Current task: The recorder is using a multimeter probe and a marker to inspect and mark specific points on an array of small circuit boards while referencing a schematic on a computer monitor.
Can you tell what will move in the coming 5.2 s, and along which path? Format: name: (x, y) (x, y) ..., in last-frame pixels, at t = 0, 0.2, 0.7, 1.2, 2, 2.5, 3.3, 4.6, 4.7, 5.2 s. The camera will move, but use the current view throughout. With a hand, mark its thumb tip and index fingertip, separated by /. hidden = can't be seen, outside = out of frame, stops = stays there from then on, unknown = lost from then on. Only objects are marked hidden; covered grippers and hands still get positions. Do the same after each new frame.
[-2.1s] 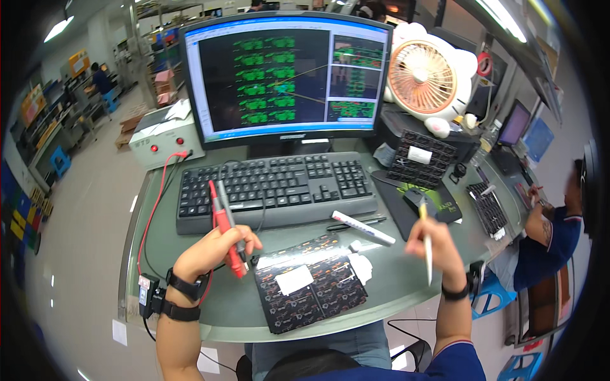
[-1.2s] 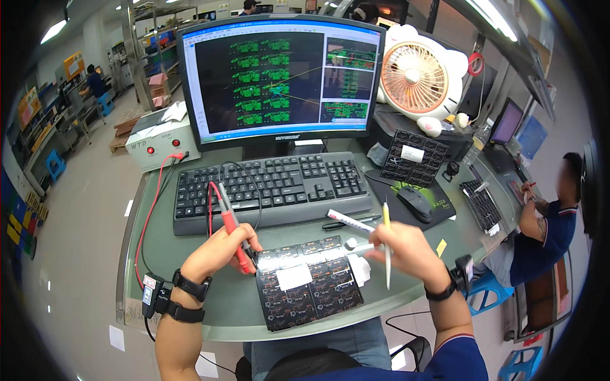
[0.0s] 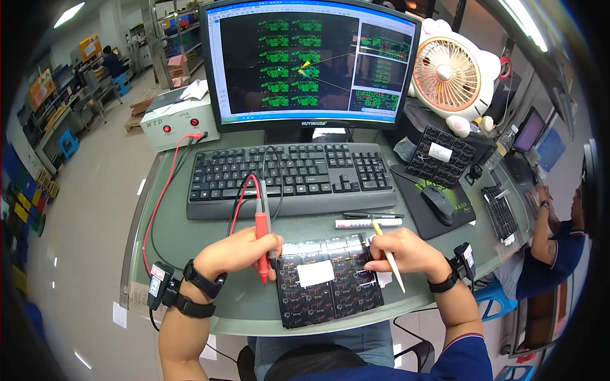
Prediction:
red multimeter probe: (261, 238) (250, 224) (275, 246) (275, 243) (276, 244) (282, 242) (248, 215) (253, 235) stops
gray multimeter probe: (268, 219) (253, 200) (276, 231) (276, 228) (278, 230) (279, 224) (237, 194) (259, 214) stops
white and yellow pen-shaped knife: (389, 255) (396, 248) (415, 178) (380, 180) (393, 180) (406, 196) (400, 225) (375, 245) stops
left hand: (274, 242)/(272, 260) (273, 220)/(273, 241) (305, 256)/(308, 253) (305, 254)/(308, 251) (305, 253)/(308, 252) (307, 252)/(305, 252) (257, 201)/(266, 210) (272, 229)/(268, 262) (272, 228)/(268, 262) (270, 219)/(268, 256)
right hand: (368, 269)/(384, 257) (371, 259)/(385, 250) (398, 167)/(395, 165) (368, 173)/(368, 169) (380, 170)/(380, 167) (395, 187)/(395, 181) (380, 223)/(385, 219) (356, 273)/(353, 244) stops

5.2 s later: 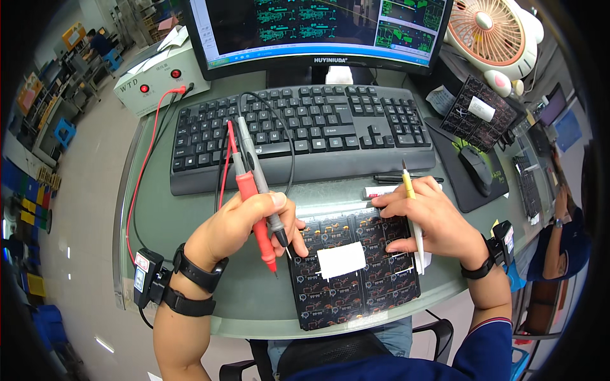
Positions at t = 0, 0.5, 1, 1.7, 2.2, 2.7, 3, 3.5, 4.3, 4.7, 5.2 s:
red multimeter probe: (254, 211) (255, 209) (258, 213) (257, 209) (312, 256) (266, 258) (268, 260) (269, 265) (274, 269) (222, 212) (252, 227)
gray multimeter probe: (260, 181) (262, 180) (264, 181) (262, 177) (385, 220) (400, 246) (398, 249) (398, 254) (341, 240) (222, 185) (265, 211)
white and yellow pen-shaped knife: (415, 217) (415, 218) (416, 221) (423, 215) (412, 237) (407, 249) (402, 252) (400, 254) (389, 247) (391, 281) (383, 284)
left hand: (279, 192)/(279, 243) (282, 195)/(280, 242) (284, 200)/(283, 243) (285, 189)/(280, 239) (350, 267)/(331, 288) (313, 278)/(306, 261) (315, 279)/(305, 264) (314, 281)/(300, 269) (318, 295)/(336, 252) (245, 186)/(265, 233) (281, 230)/(288, 265)
right hand: (390, 253)/(389, 217) (390, 254)/(389, 218) (391, 256)/(388, 220) (391, 248)/(395, 214) (358, 250)/(352, 238) (365, 266)/(377, 255) (363, 272)/(372, 257) (362, 276)/(376, 260) (349, 276)/(347, 242) (366, 287)/(337, 278) (340, 294)/(352, 282)

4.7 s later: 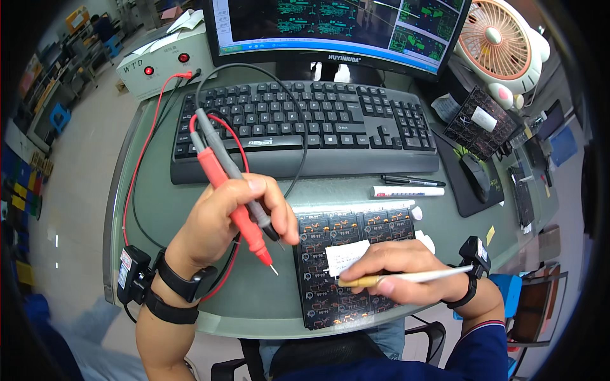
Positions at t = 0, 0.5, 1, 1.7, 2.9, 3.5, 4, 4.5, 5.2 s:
red multimeter probe: (232, 202) (261, 220) (265, 222) (255, 216) (205, 184) (207, 182) (209, 183) (258, 149) (256, 158)
gray multimeter probe: (234, 173) (276, 203) (280, 204) (267, 196) (215, 166) (215, 167) (212, 159) (258, 122) (255, 135)
white and yellow pen-shaped knife: (402, 278) (392, 282) (390, 283) (423, 272) (527, 211) (544, 215) (526, 198) (442, 162) (471, 177)
black circuit board panel with white label: (360, 266) (360, 266) (360, 266) (363, 268) (522, 190) (524, 196) stops
left hand: (260, 175)/(277, 227) (294, 224)/(298, 262) (296, 226)/(298, 262) (290, 216)/(294, 256) (211, 148)/(225, 178) (213, 152)/(226, 181) (221, 150)/(237, 186) (277, 117)/(298, 152) unknown
right hand: (378, 284)/(348, 275) (348, 292)/(360, 280) (347, 293)/(358, 282) (384, 285)/(373, 269) (530, 207)/(531, 204) (546, 205)/(550, 202) (521, 184)/(526, 176) (424, 154)/(424, 146) (452, 193)/(457, 151)

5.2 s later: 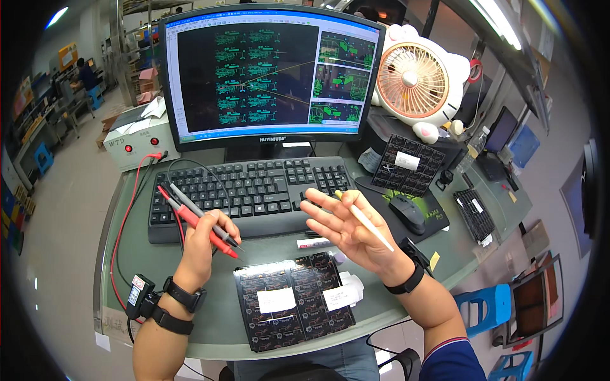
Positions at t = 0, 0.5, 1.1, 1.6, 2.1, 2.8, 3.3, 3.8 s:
red multimeter probe: (204, 226) (204, 229) (202, 229) (219, 240) (242, 267) (246, 270) (245, 268) (250, 268)
gray multimeter probe: (202, 210) (202, 215) (203, 215) (219, 223) (240, 250) (248, 252) (248, 251) (252, 248)
white and yellow pen-shaped knife: (364, 220) (365, 220) (370, 218) (371, 218) (386, 213) (362, 197) (356, 193) (368, 199)
right hand: (348, 237)/(349, 203) (355, 231)/(348, 201) (343, 224)/(356, 196) (348, 219)/(352, 201) (362, 192)/(344, 200) (344, 188)/(346, 185) (342, 184)/(344, 181) (356, 187)/(357, 184)

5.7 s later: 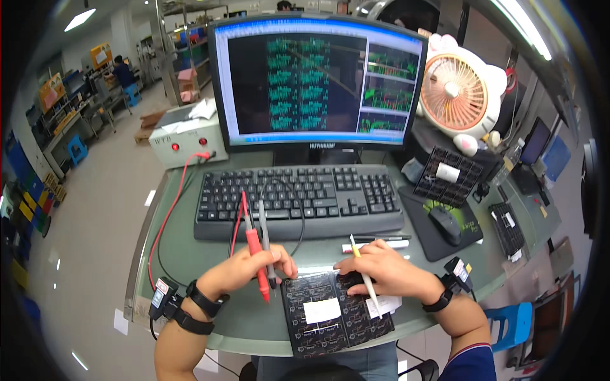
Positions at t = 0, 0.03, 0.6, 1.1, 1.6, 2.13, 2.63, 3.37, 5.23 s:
red multimeter probe: (257, 257) (258, 260) (252, 258) (250, 257) (251, 259) (250, 258) (252, 257) hidden (224, 230)
gray multimeter probe: (266, 240) (266, 243) (262, 246) (260, 244) (260, 245) (260, 245) (261, 244) hidden (223, 216)
white and yellow pen-shaped knife: (367, 278) (367, 281) (373, 287) (373, 285) (374, 285) (371, 285) (372, 283) (372, 282) (368, 342)
black circuit board panel with white label: (337, 312) (338, 315) (339, 325) (339, 327) (339, 328) (339, 329) (341, 329) (343, 331) (328, 304)
right hand: (350, 295)/(343, 273) (351, 297)/(344, 274) (356, 305)/(355, 286) (356, 300)/(354, 284) (356, 301)/(354, 284) (354, 304)/(351, 284) (355, 301)/(351, 283) (354, 301)/(353, 282) (350, 350)/(348, 329)

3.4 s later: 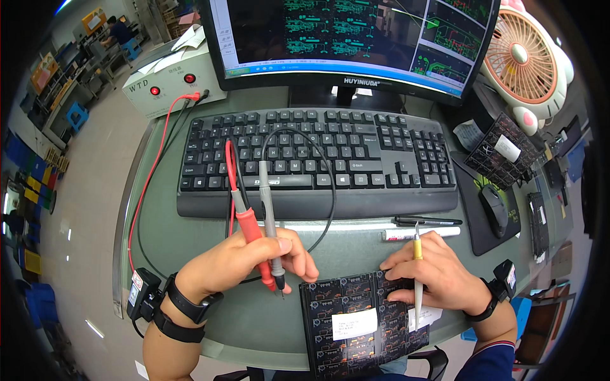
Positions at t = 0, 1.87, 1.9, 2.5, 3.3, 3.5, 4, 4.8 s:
red multimeter probe: hidden (210, 203) (209, 203) (258, 271) (340, 242) (350, 261) (348, 256) (349, 253)
gray multimeter probe: hidden (208, 181) (209, 181) (263, 238) (344, 218) (352, 240) stops
white and yellow pen-shaped knife: (418, 279) (397, 350) (399, 350) (469, 338) (488, 209) stops
black circuit board panel with white label: (365, 322) (350, 285) (350, 285) (372, 217) (338, 335) stops
right hand: (392, 301)/(394, 277) (374, 356)/(378, 335) (375, 356)/(379, 337) (457, 323)/(456, 303) (477, 204)/(489, 184) (479, 205)/(492, 186) (480, 208)/(492, 188) (479, 209)/(486, 197)

